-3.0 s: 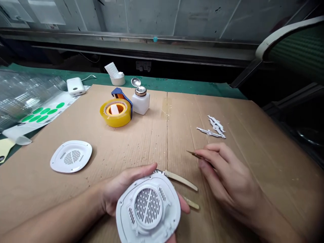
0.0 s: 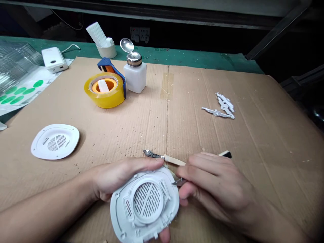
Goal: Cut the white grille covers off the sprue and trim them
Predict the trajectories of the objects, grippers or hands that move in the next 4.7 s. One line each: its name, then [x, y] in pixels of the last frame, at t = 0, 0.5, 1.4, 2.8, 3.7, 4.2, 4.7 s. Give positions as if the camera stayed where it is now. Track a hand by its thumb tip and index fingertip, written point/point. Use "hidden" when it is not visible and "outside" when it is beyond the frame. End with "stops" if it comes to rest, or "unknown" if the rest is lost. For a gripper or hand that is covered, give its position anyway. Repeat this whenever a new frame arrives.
white grille cover: [145, 204] [146, 205] [148, 197] [135, 205] [93, 124] stops
white grille cover: [56, 142] [56, 142] [56, 142] [56, 142] [56, 142] [49, 136] hidden
slim utility knife: [202, 169] [199, 173] [226, 139] [228, 155] [225, 154] [224, 154] [215, 144]
left hand: [164, 157]/[188, 213] [163, 155]/[195, 220] [158, 152]/[189, 205] [155, 152]/[186, 207] [71, 153]/[75, 109] [63, 147]/[68, 114] unknown
right hand: [176, 186]/[178, 181] [173, 175]/[176, 173] [209, 137]/[209, 123] [205, 143]/[200, 140] [204, 145]/[197, 141] [204, 145]/[198, 141] [196, 142]/[194, 139]

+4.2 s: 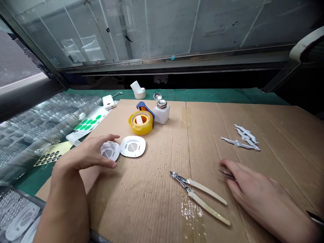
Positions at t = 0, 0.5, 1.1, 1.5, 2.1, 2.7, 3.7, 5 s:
white grille cover: [109, 153] [111, 152] [185, 223] [183, 225] [181, 224] [180, 225] [177, 227] [179, 231]
slim utility knife: [256, 189] [241, 176] [238, 198] [233, 202] [238, 203] [241, 205] [232, 205] [229, 201]
left hand: [116, 161]/[118, 138] [94, 152]/[138, 133] [184, 179]/[218, 239] [184, 180]/outside [184, 181]/outside [183, 181]/outside [189, 188]/[209, 233] [189, 188]/outside
right hand: [231, 176]/[223, 171] [220, 170]/[219, 168] [207, 193]/[205, 189] [203, 202]/[205, 200] [214, 220]/[205, 206] [210, 220]/[226, 228] [205, 227]/[223, 234] [204, 232]/[206, 210]

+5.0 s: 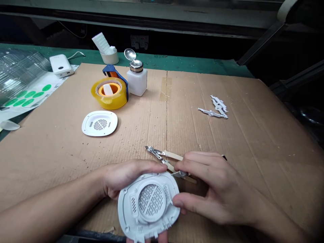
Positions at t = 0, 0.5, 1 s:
slim utility knife: [199, 166] [209, 157] [227, 146]
left hand: [162, 160]/[180, 216] [166, 165]/[191, 229] [170, 166]/[199, 232]
right hand: [173, 198]/[177, 177] [184, 148]/[188, 156] [204, 138]/[198, 124]

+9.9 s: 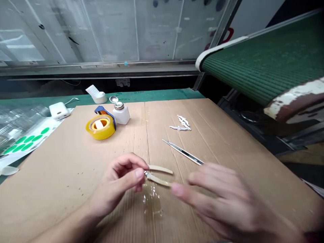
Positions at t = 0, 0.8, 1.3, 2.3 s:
left hand: [143, 172]/[145, 172] [141, 177]/[145, 173] [141, 179]/[145, 175] [139, 178]/[144, 178]
right hand: [195, 196]/[177, 187] [160, 181]/[141, 181] [157, 184]/[137, 178] [156, 181]/[134, 183]

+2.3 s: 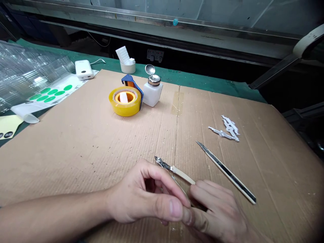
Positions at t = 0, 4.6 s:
right hand: [188, 200]/[171, 206] [255, 229]/outside

